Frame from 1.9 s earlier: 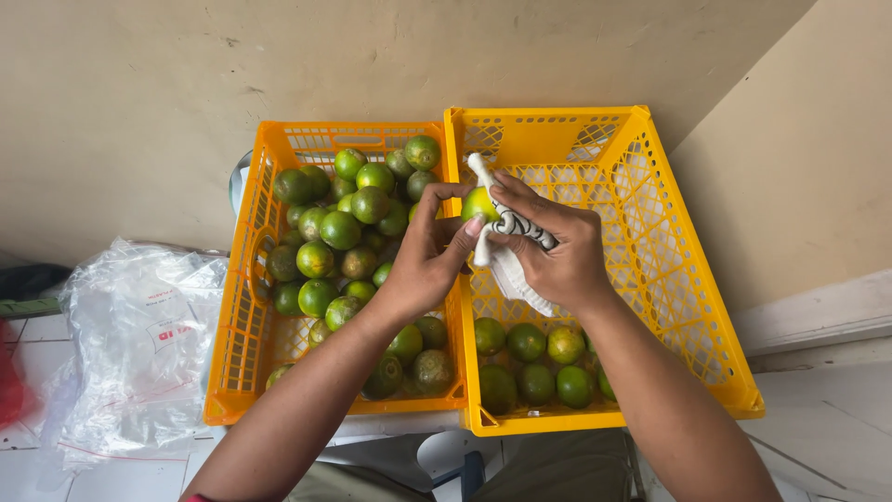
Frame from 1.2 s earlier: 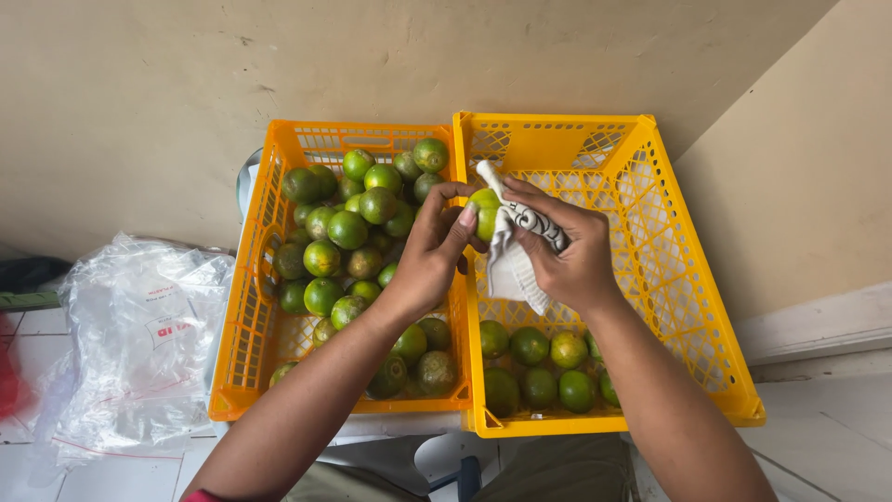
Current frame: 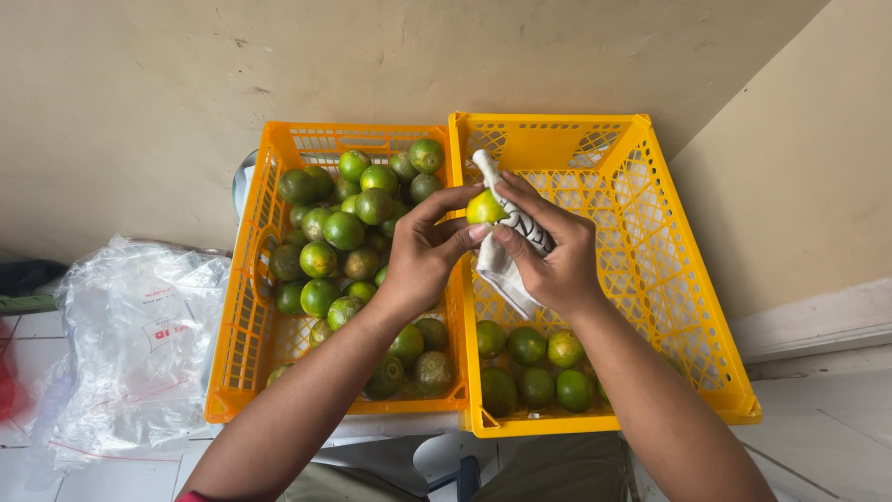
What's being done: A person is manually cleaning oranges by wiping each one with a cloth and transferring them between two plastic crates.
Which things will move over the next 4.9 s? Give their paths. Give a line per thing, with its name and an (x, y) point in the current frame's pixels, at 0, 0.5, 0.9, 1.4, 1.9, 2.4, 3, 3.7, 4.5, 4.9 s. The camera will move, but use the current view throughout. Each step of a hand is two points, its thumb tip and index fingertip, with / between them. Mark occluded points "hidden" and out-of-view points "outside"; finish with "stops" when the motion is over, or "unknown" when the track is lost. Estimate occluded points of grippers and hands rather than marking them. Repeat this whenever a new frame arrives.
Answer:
left hand: (485, 224)/(480, 184) (479, 218)/(471, 185) (457, 205)/(466, 179) (456, 200)/(473, 182) (477, 220)/(477, 189) (466, 213)/(474, 178) (467, 213)/(470, 183) (474, 218)/(475, 185) (457, 204)/(470, 189) (474, 209)/(483, 188)
right hand: (499, 227)/(498, 189) (487, 236)/(487, 201) (494, 231)/(491, 194) (495, 230)/(493, 192) (510, 221)/(503, 191) (501, 230)/(505, 189) (485, 238)/(496, 190) (505, 218)/(498, 194) (479, 243)/(495, 189) (518, 208)/(510, 189)

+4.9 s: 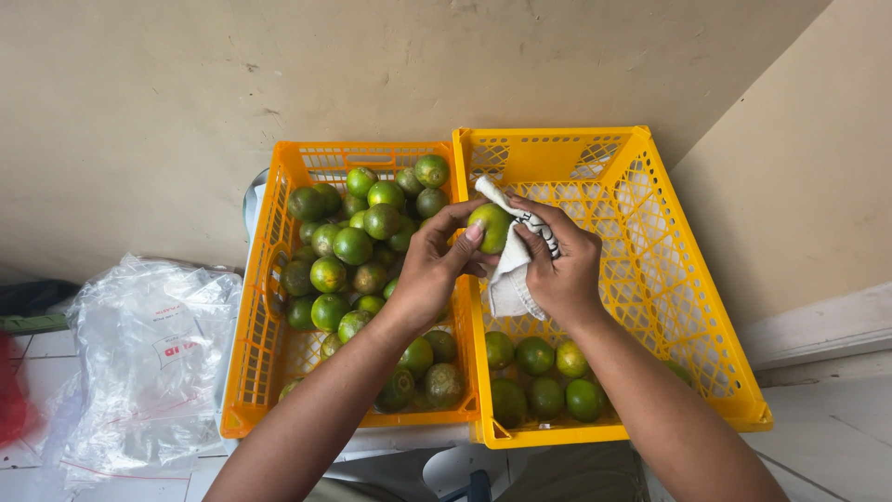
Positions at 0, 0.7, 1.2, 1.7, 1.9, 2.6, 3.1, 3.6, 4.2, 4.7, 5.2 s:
yellow-green orange: (489, 227) (477, 219) (477, 223) (484, 228) (470, 216) (486, 226) (479, 223) (479, 224) (484, 227) (481, 222) (479, 220)
white printed cloth: (514, 252) (497, 252) (491, 256) (501, 262) (485, 257) (499, 262) (487, 260) (488, 263) (497, 268) (491, 269) (490, 266)
left hand: (475, 224)/(483, 203) (466, 224)/(469, 194) (480, 233)/(472, 197) (488, 240)/(482, 202) (465, 224)/(463, 196) (475, 231)/(480, 201) (475, 232)/(474, 200) (475, 232)/(478, 201) (484, 239)/(470, 192) (469, 228)/(466, 192) (465, 224)/(469, 205)
right hand: (518, 222)/(510, 204) (497, 243)/(492, 199) (497, 238)/(488, 199) (519, 231)/(500, 201) (492, 241)/(489, 207) (515, 233)/(504, 201) (497, 243)/(491, 207) (493, 238)/(489, 202) (506, 234)/(495, 201) (496, 237)/(495, 198) (493, 236)/(492, 198)

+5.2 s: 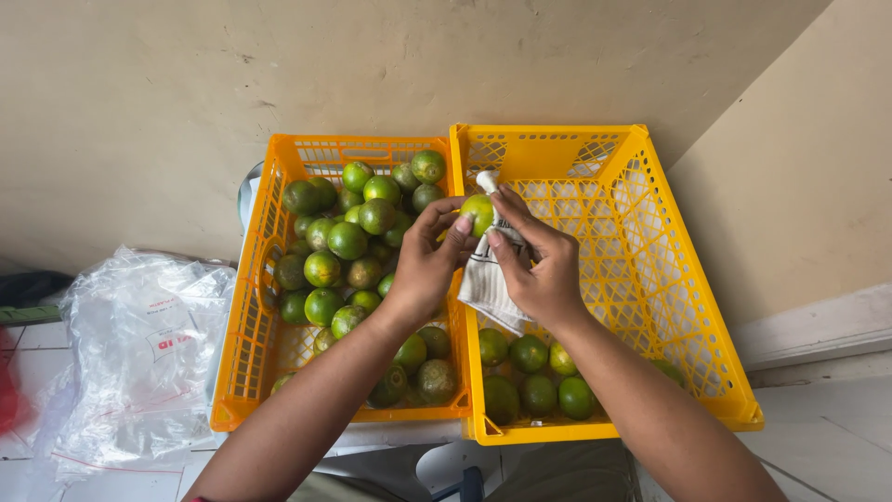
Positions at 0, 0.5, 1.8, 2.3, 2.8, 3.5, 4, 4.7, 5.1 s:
left hand: (464, 220)/(468, 201) (454, 219)/(467, 199) (468, 220)/(471, 193) (456, 215)/(468, 211) (452, 215)/(466, 203) (483, 234)/(485, 202) (485, 235)/(497, 206) (458, 217)/(469, 201) (466, 220)/(467, 204)

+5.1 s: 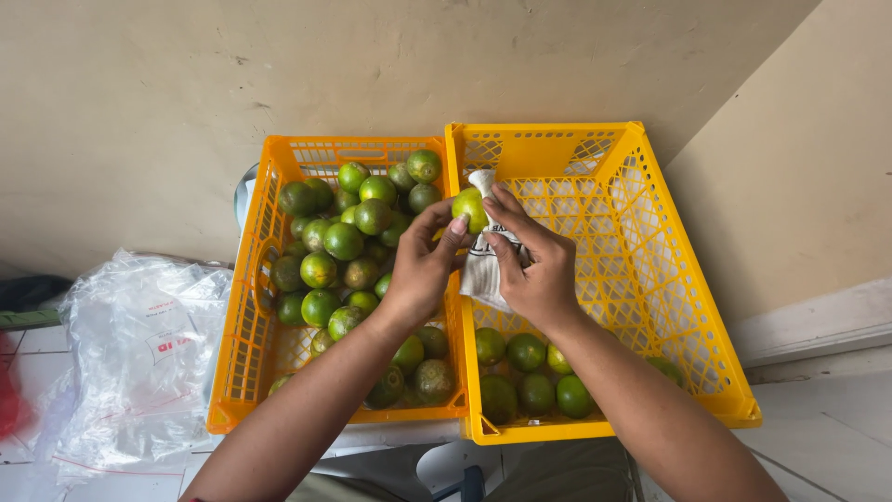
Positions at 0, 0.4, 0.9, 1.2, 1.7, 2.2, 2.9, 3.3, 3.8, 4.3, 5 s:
yellow-green orange: (471, 211) (479, 218) (478, 218) (478, 222) (468, 213) (475, 216) (475, 219) (472, 217) (476, 223) (475, 219) (496, 223)
white printed cloth: (488, 252) (488, 264) (499, 265) (495, 263) (499, 234) (505, 242) (506, 239) (506, 240) (482, 252) (479, 238) (501, 257)
left hand: (462, 219)/(464, 202) (471, 229)/(474, 186) (462, 221)/(473, 194) (461, 221)/(475, 197) (467, 218)/(459, 190) (474, 223)/(462, 197) (464, 214)/(465, 198) (451, 206)/(464, 195) (461, 213)/(470, 205) (454, 216)/(468, 205) (495, 239)/(500, 208)
right hand: (492, 233)/(487, 200) (496, 231)/(495, 194) (504, 227)/(498, 201) (501, 227)/(493, 202) (472, 246)/(482, 194) (497, 244)/(494, 205) (544, 194)/(518, 235) (535, 215)/(507, 215) (501, 231)/(479, 195) (482, 237)/(472, 190) (532, 226)/(500, 186)

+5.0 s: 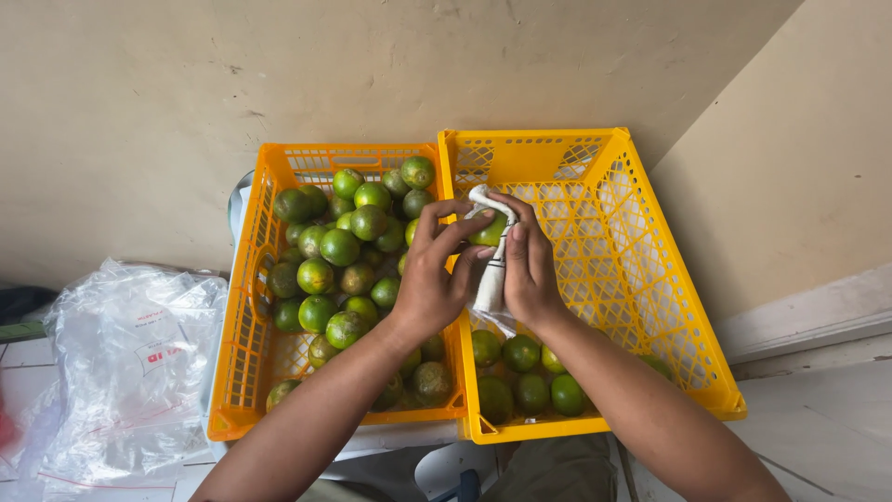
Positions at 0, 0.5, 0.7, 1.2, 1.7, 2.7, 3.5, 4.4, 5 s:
yellow-green orange: (486, 227) (486, 220) (470, 221) (484, 237) (484, 225) (464, 231) (485, 224) (473, 234) (469, 226)
white printed cloth: (492, 261) (491, 253) (483, 243) (498, 267) (492, 264) (477, 257) (486, 273) (487, 268) (486, 255)
left hand: (486, 243)/(491, 213) (476, 237)/(473, 207) (463, 234)/(464, 201) (486, 252)/(480, 214) (478, 241)/(471, 199) (445, 217)/(450, 206) (476, 235)/(479, 208) (449, 220)/(460, 213) (464, 229)/(469, 205)
right hand: (521, 229)/(489, 192) (506, 230)/(492, 186) (488, 233)/(476, 188) (522, 229)/(485, 195) (509, 221)/(486, 191) (472, 247)/(467, 210) (504, 226)/(486, 195) (503, 228)/(483, 215) (471, 248)/(471, 206)

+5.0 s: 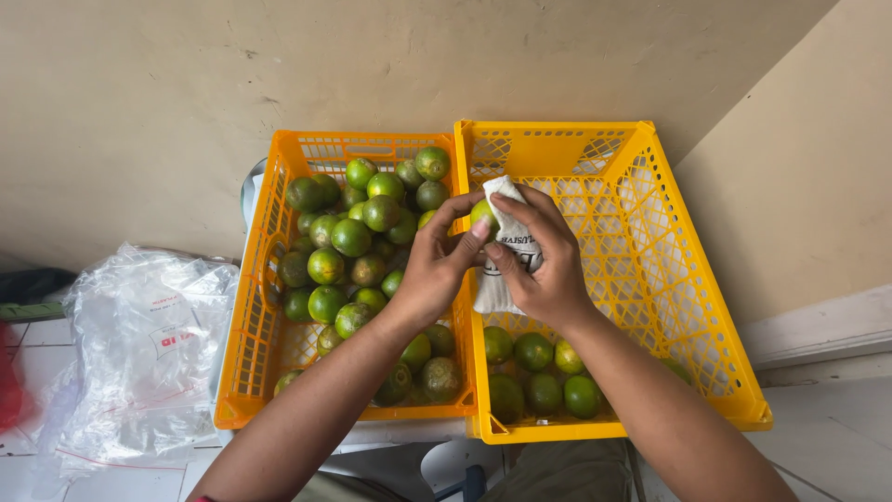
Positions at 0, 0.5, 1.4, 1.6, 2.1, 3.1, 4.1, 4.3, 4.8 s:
yellow-green orange: (486, 219) (495, 224) (491, 219) (491, 212) (487, 216) (486, 217) (477, 209) (480, 215) (455, 196)
white printed cloth: (505, 250) (509, 250) (506, 244) (512, 239) (507, 240) (507, 237) (508, 239) (501, 238) (520, 221)
left hand: (481, 222)/(486, 197) (487, 235)/(494, 207) (468, 216)/(480, 194) (484, 221)/(483, 188) (482, 224)/(471, 207) (483, 222)/(476, 202) (481, 218)/(456, 195) (486, 225)/(458, 204) (461, 202)/(431, 189)
right hand: (489, 242)/(490, 198) (493, 243)/(501, 199) (494, 244)/(504, 203) (515, 235)/(515, 212) (504, 234)/(506, 211) (502, 238)/(508, 213) (520, 250)/(521, 204) (489, 266)/(505, 200) (544, 207)/(542, 204)

